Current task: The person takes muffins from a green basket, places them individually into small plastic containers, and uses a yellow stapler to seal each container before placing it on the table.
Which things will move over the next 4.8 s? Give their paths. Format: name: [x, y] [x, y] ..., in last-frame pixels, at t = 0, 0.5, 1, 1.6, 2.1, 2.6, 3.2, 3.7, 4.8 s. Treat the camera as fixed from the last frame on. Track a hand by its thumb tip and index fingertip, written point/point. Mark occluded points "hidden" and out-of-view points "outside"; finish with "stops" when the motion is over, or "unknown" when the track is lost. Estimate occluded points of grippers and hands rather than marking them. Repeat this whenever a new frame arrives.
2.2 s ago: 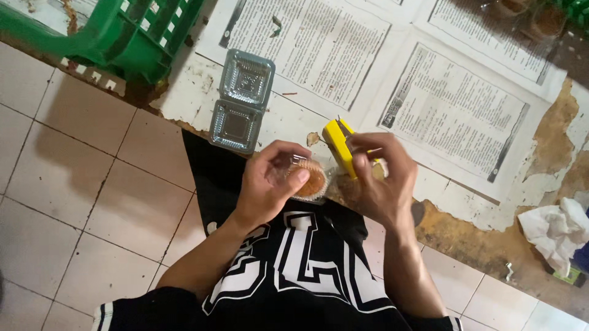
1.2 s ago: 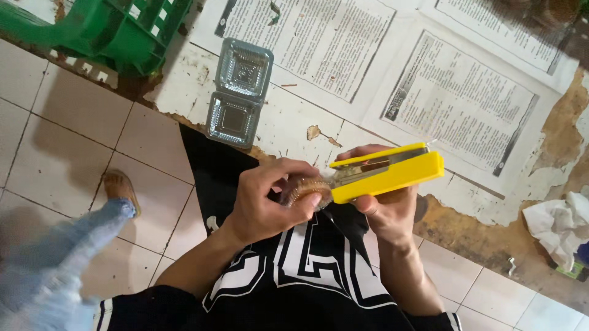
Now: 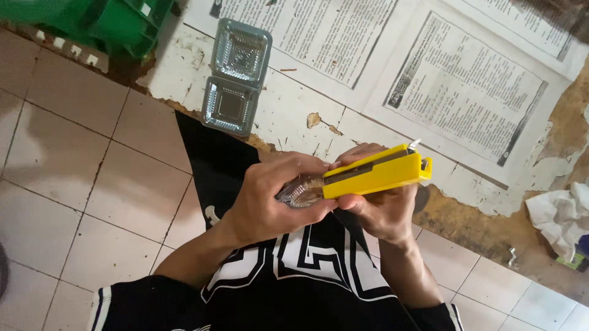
yellow stapler: [377, 172] [371, 163] [408, 138] [350, 113] stops
muffin in clear plastic container: [302, 190] [301, 187] [303, 178] [313, 153] [339, 143] [359, 134] [390, 135] [402, 156] outside
left hand: [336, 205]/[330, 171] [338, 196]/[332, 170] [320, 187]/[318, 162] [312, 142]/[307, 135] [311, 142]/[310, 146] [333, 143]/[331, 152] [365, 150]/[357, 151] [382, 138]/[375, 141] [374, 143]/[367, 136]
right hand: [346, 207]/[350, 163] [342, 193]/[345, 159] [364, 162]/[381, 133] [305, 190]/[333, 120] [344, 167]/[368, 112] [367, 153]/[386, 125] [385, 159]/[418, 123] [410, 175]/[428, 137] outside

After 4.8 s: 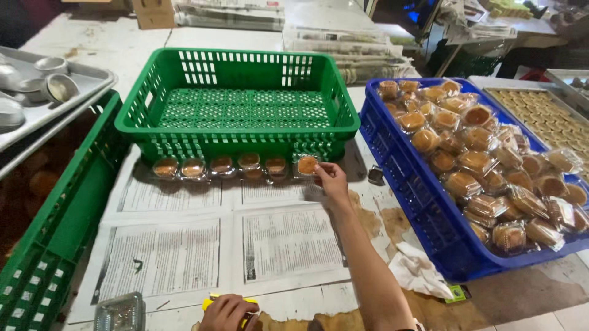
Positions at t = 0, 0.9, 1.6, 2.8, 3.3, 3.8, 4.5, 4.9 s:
golden muffin in paper liner: hidden hidden hidden hidden hidden [20, 176] [153, 306] [178, 295]
left hand: [259, 312]/[254, 309] [257, 314]/[253, 312] [255, 315]/[254, 312] outside [39, 179]/[48, 166] [26, 191]/[16, 167] [166, 319]/[137, 296] [192, 307]/[164, 290]
right hand: [315, 166]/[318, 166] [311, 159]/[316, 161] [311, 158]/[315, 161] [195, 292]/[191, 285] unknown

